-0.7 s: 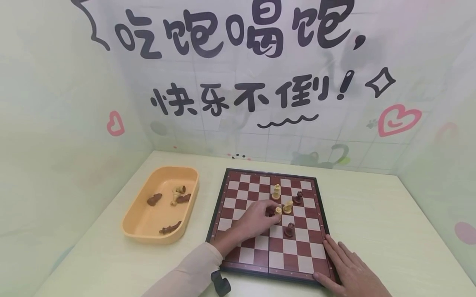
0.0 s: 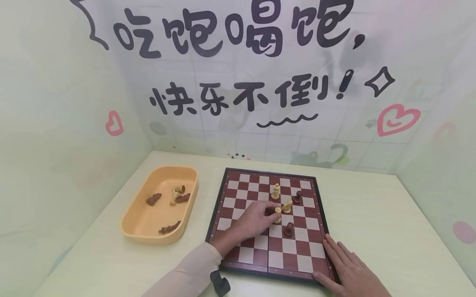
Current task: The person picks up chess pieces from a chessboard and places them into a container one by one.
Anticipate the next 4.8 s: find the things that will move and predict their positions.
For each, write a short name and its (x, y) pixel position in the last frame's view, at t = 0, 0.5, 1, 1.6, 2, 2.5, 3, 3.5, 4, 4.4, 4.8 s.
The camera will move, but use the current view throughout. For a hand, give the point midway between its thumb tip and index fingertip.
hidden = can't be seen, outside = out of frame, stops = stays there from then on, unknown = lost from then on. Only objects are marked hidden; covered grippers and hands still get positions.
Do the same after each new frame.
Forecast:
cream chess piece with round crown: (277, 214) (277, 214) (277, 215) (276, 208) (274, 206) (267, 205) (262, 203) (251, 203) (243, 201) (238, 198) (233, 195)
left hand: (275, 211) (275, 211) (275, 212) (273, 204) (271, 202) (264, 201) (259, 198) (249, 197) (240, 196) (235, 193) (230, 189)

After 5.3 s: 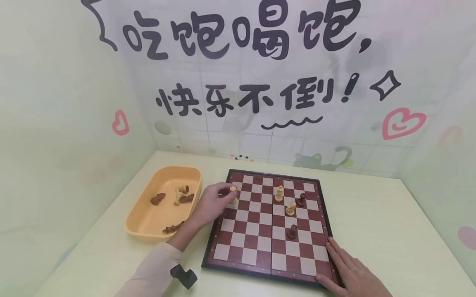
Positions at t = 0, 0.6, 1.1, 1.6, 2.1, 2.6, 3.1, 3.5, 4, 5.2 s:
cream chess piece with round crown: (234, 196) (221, 194) (211, 191) (196, 189) (186, 193) (180, 196) (173, 194) (171, 195) (184, 213) (184, 213)
left hand: (230, 190) (219, 189) (208, 187) (192, 185) (183, 188) (177, 192) (170, 190) (167, 187) (173, 189) (193, 187)

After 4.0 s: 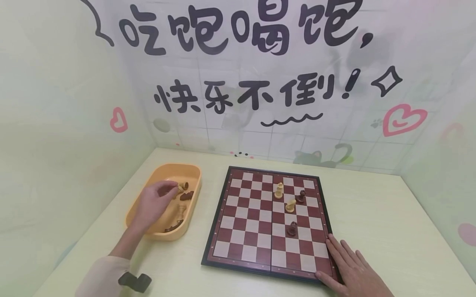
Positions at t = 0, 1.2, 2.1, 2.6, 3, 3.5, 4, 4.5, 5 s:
left hand: (172, 187) (192, 185) (215, 182) (226, 183) (234, 187) (244, 194) (256, 198) (267, 205) (279, 214)

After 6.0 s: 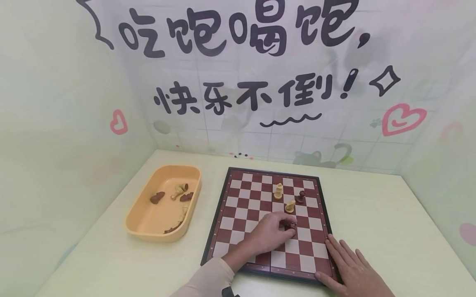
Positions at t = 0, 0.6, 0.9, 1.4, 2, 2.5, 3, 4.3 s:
dark brown chess piece: (292, 228) (292, 227) (291, 225) (288, 223) (278, 219) (267, 216) (257, 214) (229, 209)
left hand: (289, 227) (290, 225) (289, 223) (285, 219) (275, 215) (263, 211) (254, 209) (227, 202)

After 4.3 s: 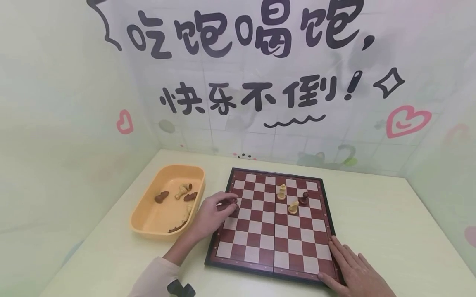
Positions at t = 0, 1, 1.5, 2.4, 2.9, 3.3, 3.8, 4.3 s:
dark brown chess piece: (234, 207) (204, 197) (192, 196) (171, 221) stops
left hand: (231, 201) (201, 192) (188, 192) (177, 189) (187, 191) (205, 193) (226, 193) (238, 194)

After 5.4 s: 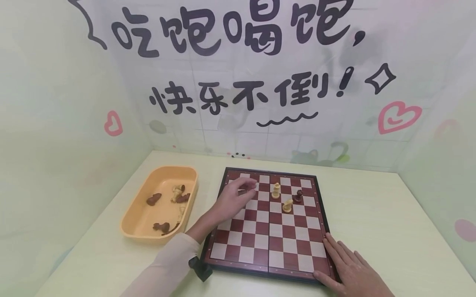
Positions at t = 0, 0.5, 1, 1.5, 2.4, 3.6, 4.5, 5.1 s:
tall cream chess piece: (276, 191) (276, 191) (276, 191) (276, 191) (277, 191) (277, 193) (273, 188) (264, 187)
left hand: (249, 186) (252, 184) (260, 182) (269, 181) (274, 186) (274, 191) (270, 184) (262, 181)

